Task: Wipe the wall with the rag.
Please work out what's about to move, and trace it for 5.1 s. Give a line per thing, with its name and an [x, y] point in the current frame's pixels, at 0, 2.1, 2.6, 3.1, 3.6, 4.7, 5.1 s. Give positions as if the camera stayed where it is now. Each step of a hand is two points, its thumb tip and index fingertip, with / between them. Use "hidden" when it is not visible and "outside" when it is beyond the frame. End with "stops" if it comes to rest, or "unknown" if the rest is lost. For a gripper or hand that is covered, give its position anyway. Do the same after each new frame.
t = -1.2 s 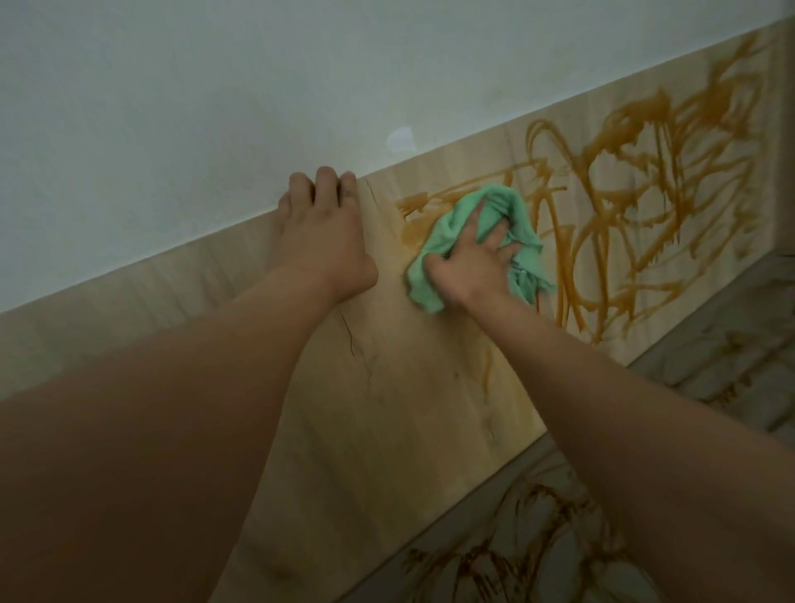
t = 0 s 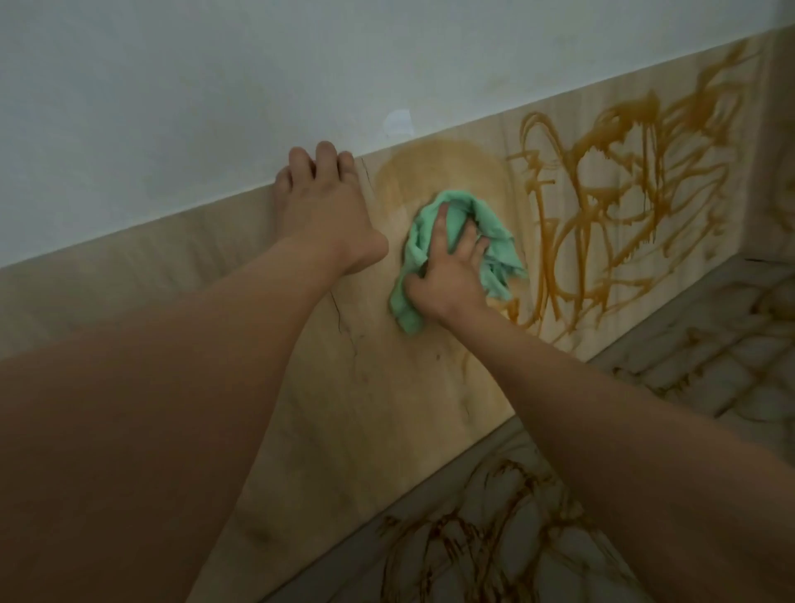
green rag: [457, 251] [580, 163] [588, 226] [517, 365] [541, 366] [597, 301] [610, 221]
left hand: [369, 239]/[340, 164] [531, 115]/[544, 73] [537, 128]/[559, 86] stops
right hand: [409, 276]/[447, 206] [568, 138]/[587, 172] [583, 212]/[593, 236] [512, 361]/[535, 375] [560, 343]/[529, 368] [616, 275]/[588, 305] [613, 205]/[611, 240]

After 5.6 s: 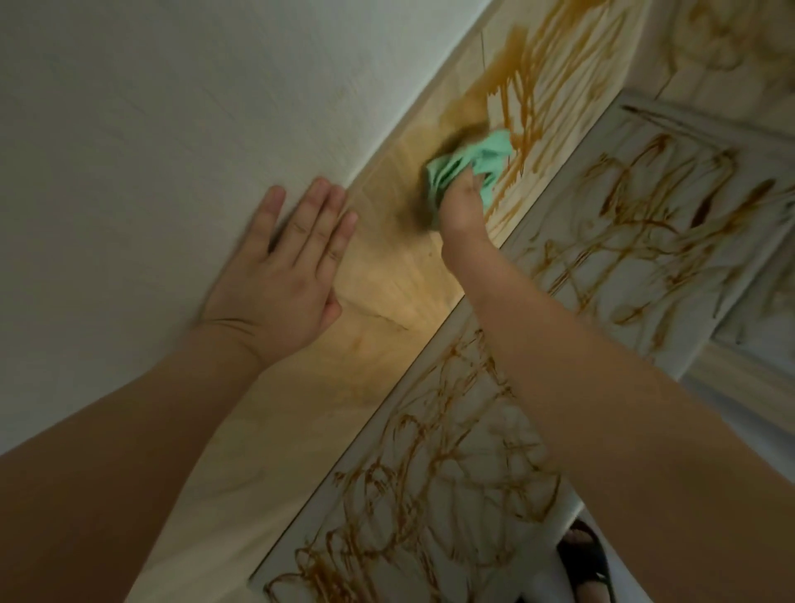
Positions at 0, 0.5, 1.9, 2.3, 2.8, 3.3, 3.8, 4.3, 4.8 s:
green rag: [470, 169] [456, 319] [628, 281] [656, 227] [654, 239] [700, 188] [652, 192] [711, 148] [686, 86]
left hand: [339, 279]/[351, 203] [349, 304]/[347, 214] [519, 162]/[517, 184] [555, 119]/[517, 163] [493, 222]/[439, 151] [560, 208]/[519, 231] [511, 204]/[522, 212] [640, 106]/[627, 166] outside/[627, 20]
right hand: [466, 167]/[469, 176] [516, 271]/[447, 280] [681, 176]/[624, 221] [699, 137]/[695, 165] [758, 63]/[741, 50] outside/[757, 130] [794, 51]/[660, 128] [791, 33]/[658, 99] [738, 137]/[670, 179]

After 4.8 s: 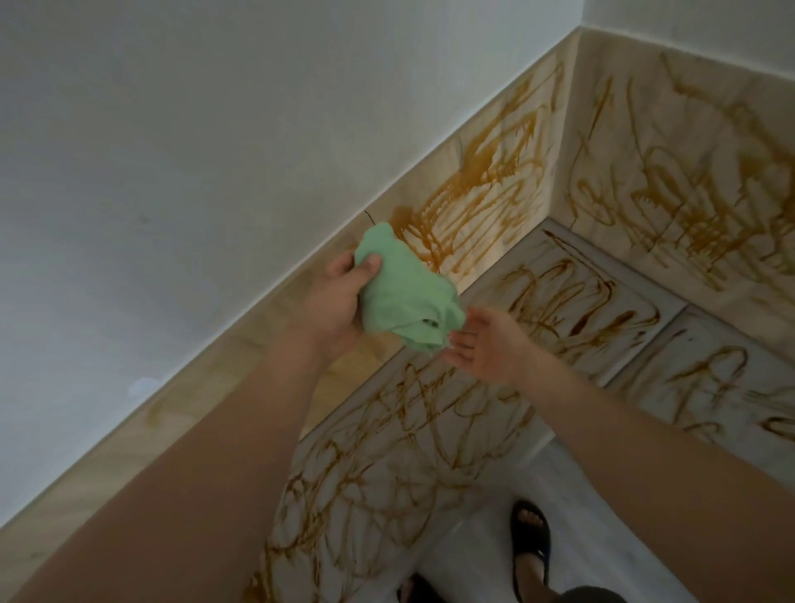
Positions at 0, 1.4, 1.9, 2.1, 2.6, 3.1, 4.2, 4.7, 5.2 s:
green rag: [404, 292] [425, 204] [445, 231] [417, 286] [435, 282] [413, 331] [451, 188] [461, 164] [453, 202]
left hand: [379, 260]/[387, 255] [350, 219]/[357, 208] unknown
right hand: [466, 310]/[446, 321] [396, 217]/[416, 209] [431, 231]/[440, 238] [407, 283]/[410, 292] [428, 278]/[432, 283] [419, 320]/[402, 327] [436, 178]/[446, 195] [442, 164]/[448, 172] [430, 217]/[450, 207]

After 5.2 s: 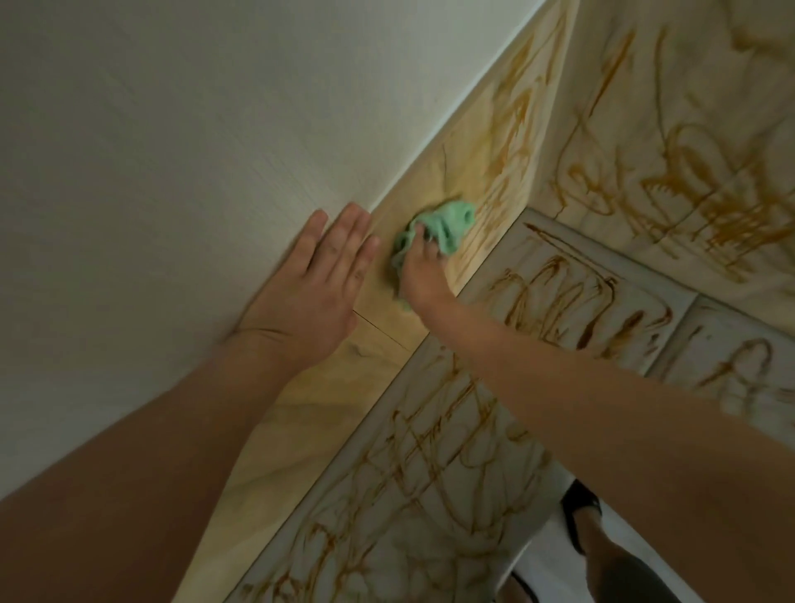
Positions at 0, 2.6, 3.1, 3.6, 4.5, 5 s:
green rag: [436, 231] hidden [526, 142] [490, 225] [484, 210] [566, 179]

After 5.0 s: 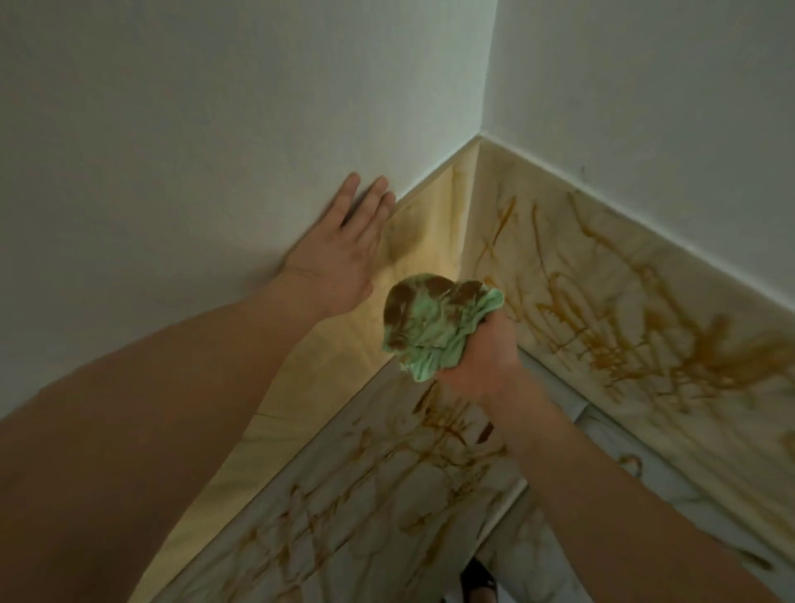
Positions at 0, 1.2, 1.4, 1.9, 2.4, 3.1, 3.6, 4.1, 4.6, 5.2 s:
green rag: [435, 321] [515, 333] [516, 288] [551, 165] [580, 189] [658, 246] [598, 206] [571, 183] [577, 253] [608, 231]
left hand: [377, 280]/[379, 210] [494, 304]/[508, 299] [515, 263]/[514, 247] [587, 213]/[576, 176] [606, 243]/[602, 213] [701, 293]/[686, 242] [633, 255]/[611, 200] [593, 236]/[577, 182] [582, 263]/[584, 237] [604, 198]/[607, 204]
right hand: [471, 295]/[426, 290] [684, 299]/[676, 329] [734, 227]/[715, 227] [749, 139]/[731, 45] [742, 134]/[726, 37] [751, 135]/[720, 52] [715, 152]/[686, 74] [713, 152]/[683, 77] [718, 144]/[684, 83] [678, 179]/[649, 108]

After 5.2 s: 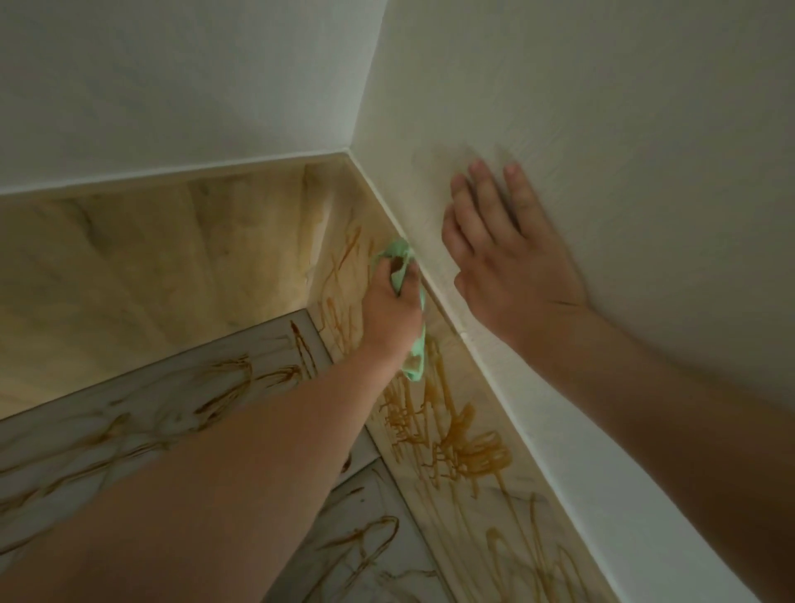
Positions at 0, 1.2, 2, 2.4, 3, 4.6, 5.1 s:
green rag: [406, 292] [368, 282] [335, 234] [343, 237] [328, 266] hidden hidden
left hand: [412, 260]/[415, 268] [347, 254]/[382, 260] [347, 253]/[338, 243] [355, 253]/[356, 241] [342, 260]/[336, 254] unknown
right hand: [450, 263]/[449, 190] [429, 255]/[433, 222] [381, 236]/[381, 195] [365, 240]/[360, 194] [369, 245]/[361, 201] [367, 253]/[358, 226] [368, 255]/[360, 228]

